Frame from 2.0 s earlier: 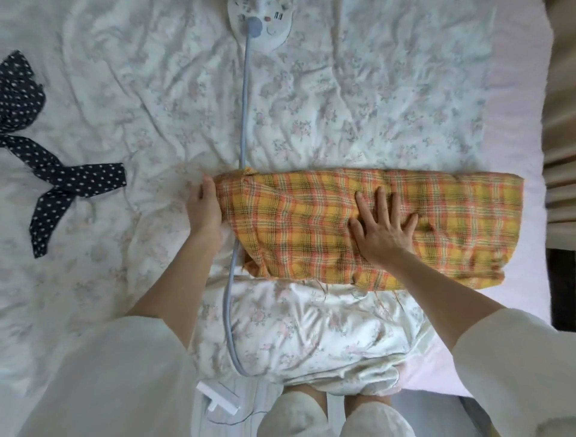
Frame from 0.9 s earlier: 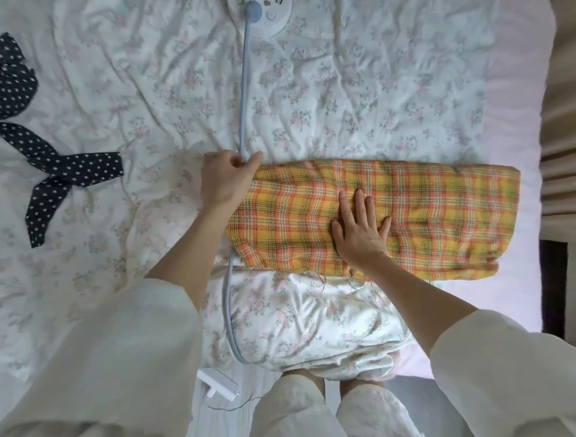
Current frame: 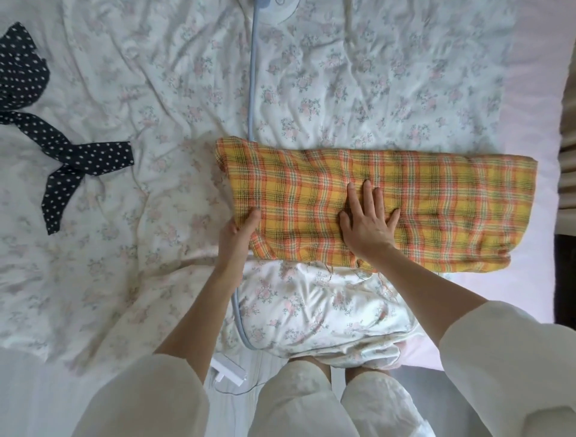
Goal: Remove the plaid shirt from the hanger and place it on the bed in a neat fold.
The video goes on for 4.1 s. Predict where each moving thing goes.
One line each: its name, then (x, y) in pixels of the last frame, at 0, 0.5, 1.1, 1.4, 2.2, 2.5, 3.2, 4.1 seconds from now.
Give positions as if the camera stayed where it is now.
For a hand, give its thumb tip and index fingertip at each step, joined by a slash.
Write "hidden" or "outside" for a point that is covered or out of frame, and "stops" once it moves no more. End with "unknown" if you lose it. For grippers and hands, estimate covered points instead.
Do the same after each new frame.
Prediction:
left hand: (261, 207)/(261, 222) (231, 237)/(241, 248) (318, 226)/(306, 195) (369, 225)/(362, 193) (416, 234)/(409, 203) (428, 224)/(430, 191) (417, 203)/(419, 170) (398, 187)/(393, 153)
right hand: (344, 211)/(352, 182) (351, 214)/(353, 188) (395, 226)/(395, 200) (482, 226)/(498, 212) (521, 254)/(513, 257) (537, 211)/(533, 206) (521, 211)/(488, 226) (534, 257)/(479, 253)

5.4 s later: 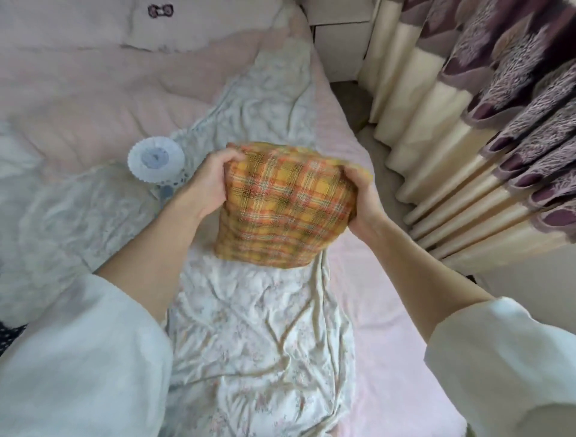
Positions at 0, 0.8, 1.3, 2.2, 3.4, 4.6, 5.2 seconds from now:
yellow plaid shirt: (286, 204) (280, 301) (281, 280) (280, 280) (281, 282) outside (481, 421)
left hand: (249, 156)/(261, 157) (251, 330)/(249, 331) (242, 254)/(238, 249) (275, 274)/(267, 251) (264, 278)/(256, 284) outside (472, 389)/(459, 386)
right hand: (340, 165)/(326, 169) (306, 318)/(306, 314) (320, 270)/(324, 257) (285, 272)/(283, 251) (317, 294)/(318, 298) outside outside

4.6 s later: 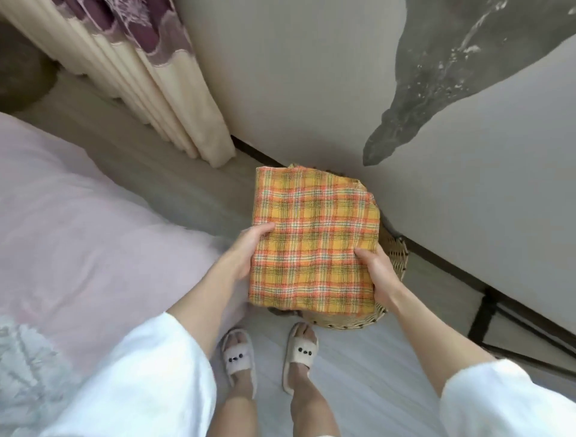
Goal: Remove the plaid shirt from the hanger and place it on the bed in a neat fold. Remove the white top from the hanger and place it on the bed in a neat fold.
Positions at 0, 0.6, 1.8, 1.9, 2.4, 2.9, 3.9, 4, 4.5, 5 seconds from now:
yellow plaid shirt: (314, 240) (310, 250) (315, 256) stops
left hand: (276, 221)/(279, 225) (290, 233)/(286, 238) (316, 252)/(313, 233) (335, 246)/(330, 227) outside unknown
right hand: (355, 244)/(355, 236) (329, 251)/(331, 247) (339, 255)/(339, 247) (357, 251)/(355, 244) outside unknown

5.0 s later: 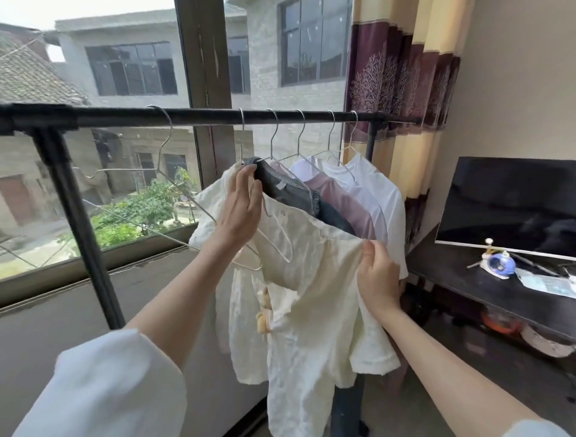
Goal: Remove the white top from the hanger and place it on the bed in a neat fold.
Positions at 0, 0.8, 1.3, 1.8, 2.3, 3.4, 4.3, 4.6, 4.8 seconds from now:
white top with bear buttons: (292, 302) (286, 300) (286, 298) (287, 311) (291, 342) hidden hidden hidden hidden
white wire hanger: (259, 207) (282, 189) (282, 189) (282, 189) (282, 189) hidden hidden hidden hidden
left hand: (254, 180)/(253, 167) (257, 189)/(237, 176) (210, 184)/(218, 188) (235, 195)/(234, 200) (239, 249)/(236, 247) unknown
right hand: (368, 240)/(358, 252) (326, 208)/(319, 227) (339, 205)/(331, 226) (336, 204)/(329, 225) (319, 218)/(325, 240) unknown

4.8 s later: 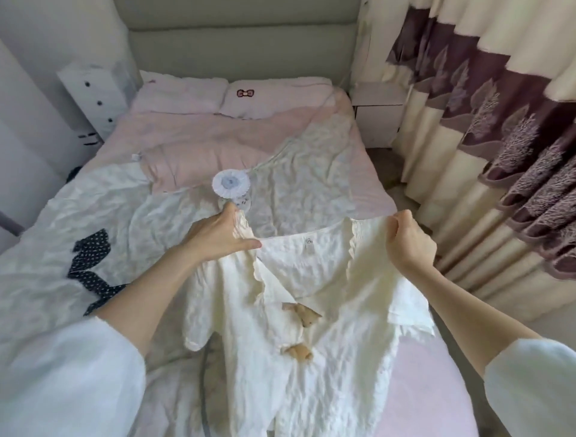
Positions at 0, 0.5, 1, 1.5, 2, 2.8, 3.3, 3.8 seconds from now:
white top with bear buttons: (306, 333) (302, 303) (305, 307) (318, 302) (315, 297) (310, 285) (305, 288) (305, 290)
left hand: (260, 239)/(235, 214) (280, 243)/(272, 230) (322, 243)/(318, 249) (327, 237)/(327, 235) (270, 229)/(265, 234) (242, 235)/(232, 229) (207, 234)/(206, 236) (229, 266)/(224, 276)
right hand: (400, 216)/(400, 224) (355, 263)/(365, 254) (367, 283)/(372, 293) (401, 284)/(412, 280) (326, 246)/(320, 239) (298, 240)/(293, 231) (270, 272)/(267, 260) (270, 270)/(267, 259)

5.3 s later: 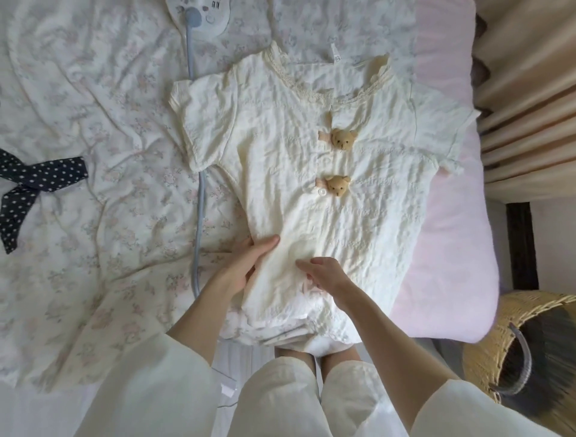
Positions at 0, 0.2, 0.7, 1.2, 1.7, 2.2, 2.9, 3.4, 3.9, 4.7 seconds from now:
white top with bear buttons: (331, 191) (332, 193) (336, 205) (329, 209) (327, 213) (326, 214) (322, 215) (322, 213) (320, 213) (323, 207)
left hand: (282, 239)/(277, 237) (253, 236)/(270, 244) (272, 281)/(267, 272) (244, 292)/(241, 295) (265, 286)/(263, 291) (263, 306)/(248, 293) (254, 308)/(232, 291) (243, 291)/(240, 298) (219, 286)/(207, 293) (265, 311)/(256, 279)
right hand: (298, 263)/(308, 274) (324, 255)/(322, 266) (333, 277)/(332, 292) (341, 296)/(334, 308) (356, 306)/(349, 308) (351, 313)/(344, 314) (345, 318)/(340, 327) (356, 316)/(350, 312) (350, 314)/(343, 319) (371, 323)/(362, 325)

